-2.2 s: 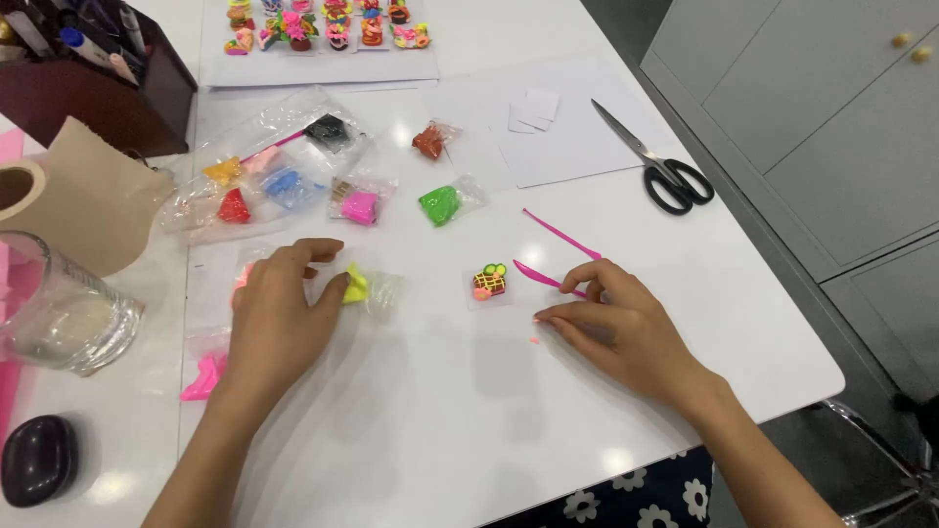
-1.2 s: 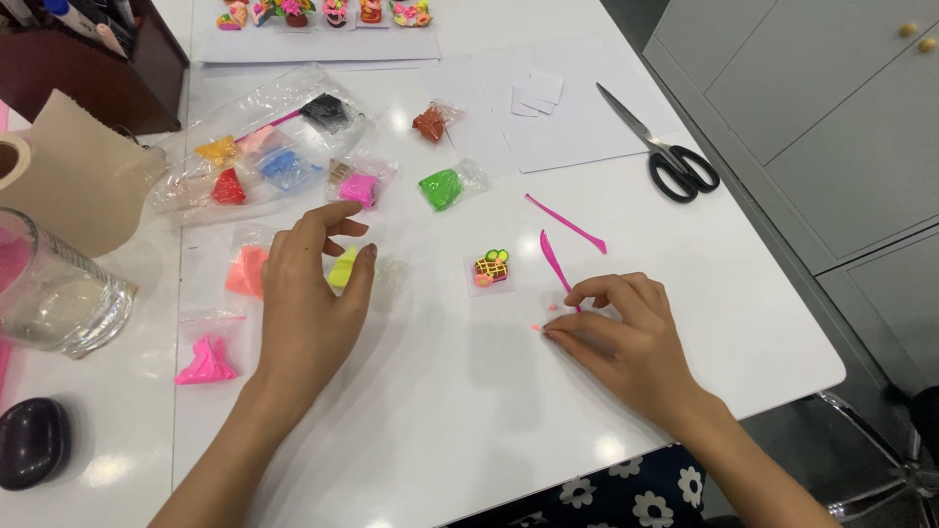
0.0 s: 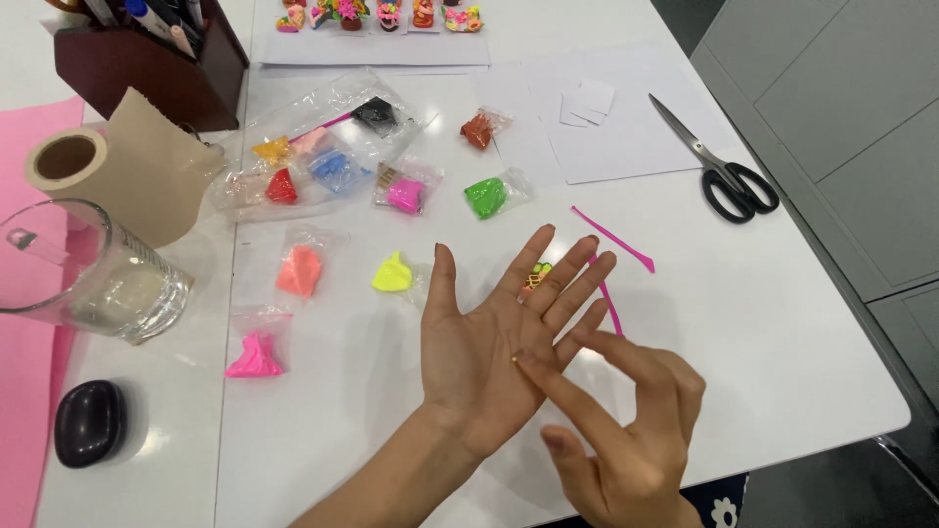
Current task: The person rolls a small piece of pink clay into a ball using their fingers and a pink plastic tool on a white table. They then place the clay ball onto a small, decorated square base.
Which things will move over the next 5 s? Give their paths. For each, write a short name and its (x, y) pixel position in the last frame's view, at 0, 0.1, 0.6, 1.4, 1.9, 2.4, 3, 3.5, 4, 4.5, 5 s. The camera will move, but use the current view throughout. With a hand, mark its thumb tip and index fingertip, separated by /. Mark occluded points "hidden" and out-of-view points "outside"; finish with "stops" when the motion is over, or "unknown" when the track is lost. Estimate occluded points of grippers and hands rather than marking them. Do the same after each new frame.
tiny peach-pink clay piece: (515, 358) (500, 359) (504, 363) (499, 353) (498, 361) (552, 322) (545, 333) (570, 349) (574, 360) stops
left hand: (440, 237)/(552, 226) (438, 236)/(548, 223) (434, 238)/(540, 223) (425, 237)/(531, 221) (432, 241)/(537, 229) (399, 217)/(478, 205) (421, 242)/(466, 236) (457, 262)/(488, 256) (551, 340)/(562, 321) (557, 355)/(552, 312) (556, 355)/(540, 286)
right hand: (557, 428)/(534, 357) (527, 448)/(507, 363) (550, 419)/(520, 358) (548, 371)/(515, 342) (513, 361)/(512, 348) (561, 325)/(559, 321) (567, 337)/(549, 328) (580, 348)/(580, 350) (586, 354)/(591, 349) (574, 371)/(580, 348) (578, 357)/(580, 352)

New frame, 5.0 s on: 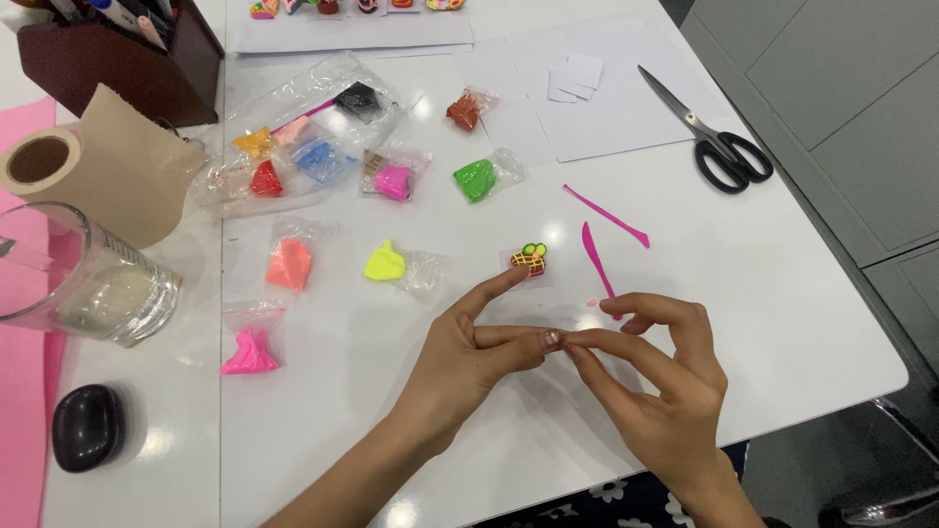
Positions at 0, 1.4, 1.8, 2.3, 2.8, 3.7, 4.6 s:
tiny peach-pink clay piece: (562, 340) (559, 355) (551, 360) (545, 361) (548, 371) (592, 284) (540, 296)
left hand: (551, 334)/(533, 266) (557, 354)/(565, 352) (545, 366)/(562, 343) (547, 359)/(561, 338) (555, 362)/(562, 338) (463, 394)/(494, 337) (493, 362)/(525, 310)
right hand: (573, 335)/(575, 330) (577, 343)/(577, 345) (566, 414)/(564, 355) (580, 402)/(563, 345) (565, 362)/(563, 358) (599, 289)/(598, 280) (569, 289)/(544, 289)

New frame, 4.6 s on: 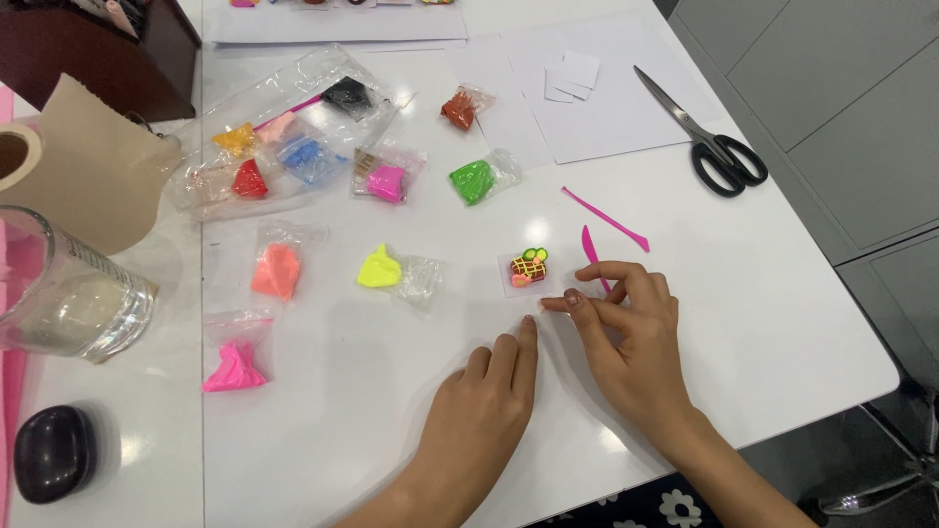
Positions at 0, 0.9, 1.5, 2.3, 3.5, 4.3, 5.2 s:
tiny peach-pink clay piece: (543, 307) (539, 311) (533, 338) (531, 343) (542, 363) (541, 313) (543, 309)
left hand: (491, 373)/(525, 319) (522, 351)/(533, 318) (529, 335)/(531, 283) (532, 335)/(531, 286) (516, 351)/(524, 331) (502, 336)/(484, 352) (537, 351)/(533, 308)
right hand: (572, 298)/(545, 297) (581, 300)/(555, 288) (544, 333)/(546, 327) (536, 343)/(542, 333) (635, 389)/(552, 345) (608, 349)/(566, 309) (577, 354)/(546, 311)

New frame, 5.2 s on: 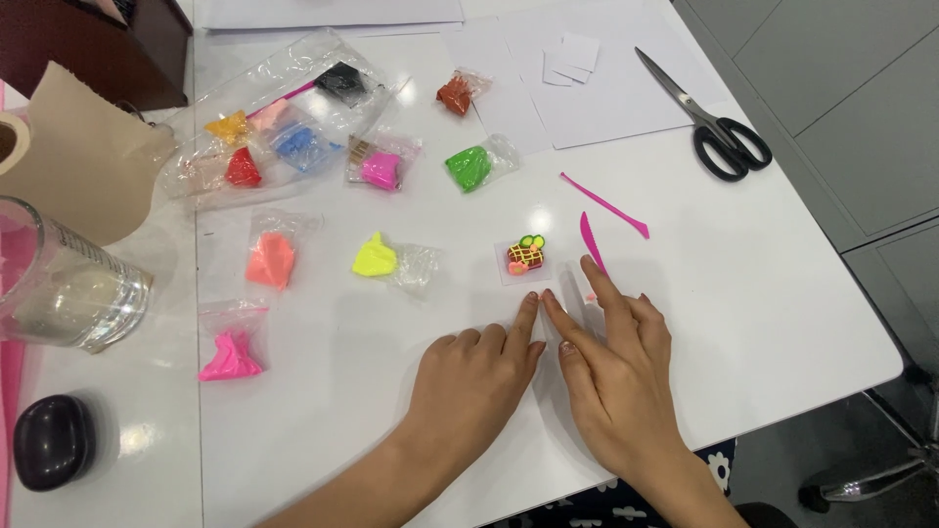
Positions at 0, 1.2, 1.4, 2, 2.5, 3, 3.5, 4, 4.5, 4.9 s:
tiny peach-pink clay piece: (591, 298) (591, 298) (587, 298) (569, 342) (572, 349) (563, 340) (566, 344) (571, 350) (571, 354) (597, 341)
left hand: (535, 340)/(531, 297) (527, 333)/(534, 295) (535, 341)/(546, 308) (562, 340)/(576, 348) (564, 341)/(574, 347) (550, 333)/(558, 343) (558, 341)/(563, 346) (562, 343)/(572, 346) (566, 347)/(575, 353) (549, 332)/(558, 343)
right hand: (575, 344)/(544, 301) (604, 310)/(594, 295) (594, 300)/(592, 295) (579, 340)/(577, 327) (584, 340)/(585, 342) (639, 330)/(591, 333) (608, 378)/(595, 356) (571, 355)/(587, 345) (580, 348)/(587, 345) (603, 344)/(604, 340)

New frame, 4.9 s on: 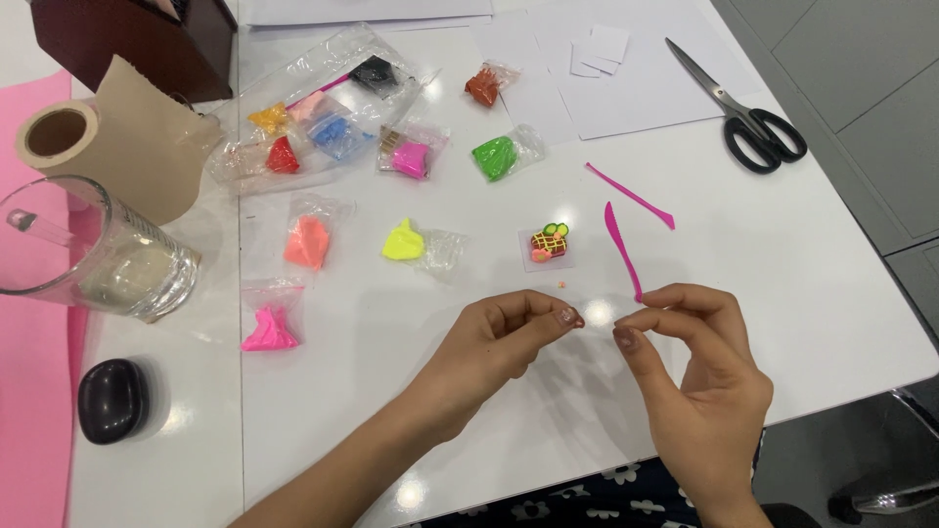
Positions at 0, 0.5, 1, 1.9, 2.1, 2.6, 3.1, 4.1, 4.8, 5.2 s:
tiny peach-pink clay piece: (616, 324) (560, 361) (607, 337) (600, 347) (601, 346) (582, 369) (546, 379) (546, 365) (541, 371) (535, 369)
left hand: (569, 315)/(577, 326) (512, 323)/(530, 340) (529, 308)/(535, 286) (529, 276)/(527, 280) (524, 276)/(530, 274) (505, 379)/(545, 375) (504, 356)/(544, 367) (527, 314)/(532, 350) (510, 333)/(533, 351) (507, 330)/(532, 355)
right hand: (622, 328)/(623, 325) (614, 341)/(561, 363) (668, 318)/(607, 343) (659, 329)/(601, 349) (670, 325)/(609, 353) (711, 485)/(602, 360) (641, 524)/(560, 368) (665, 407)/(565, 354) (642, 436)/(563, 362) (631, 437)/(553, 359)

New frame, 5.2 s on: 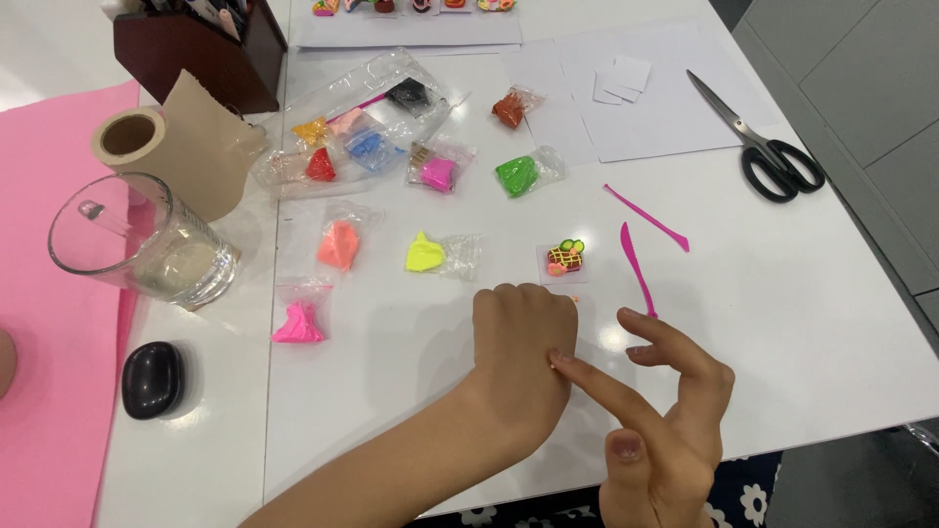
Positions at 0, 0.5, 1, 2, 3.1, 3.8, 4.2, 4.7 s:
tiny peach-pink clay piece: (552, 365) (552, 371) (555, 368) (561, 359) (586, 300) stops
left hand: (523, 338)/(547, 363) (514, 350)/(545, 358) (517, 353)/(543, 358) (514, 360)/(539, 359) (545, 330)/(553, 289) (545, 333)/(547, 288) (545, 332)/(546, 289) (534, 320)/(533, 279)
right hand: (640, 429)/(569, 360) (687, 401)/(566, 362) (658, 386)/(563, 361) (572, 363)/(565, 355) (634, 326)/(620, 277) (610, 333)/(585, 299) (598, 341)/(579, 301) (605, 339)/(585, 299)

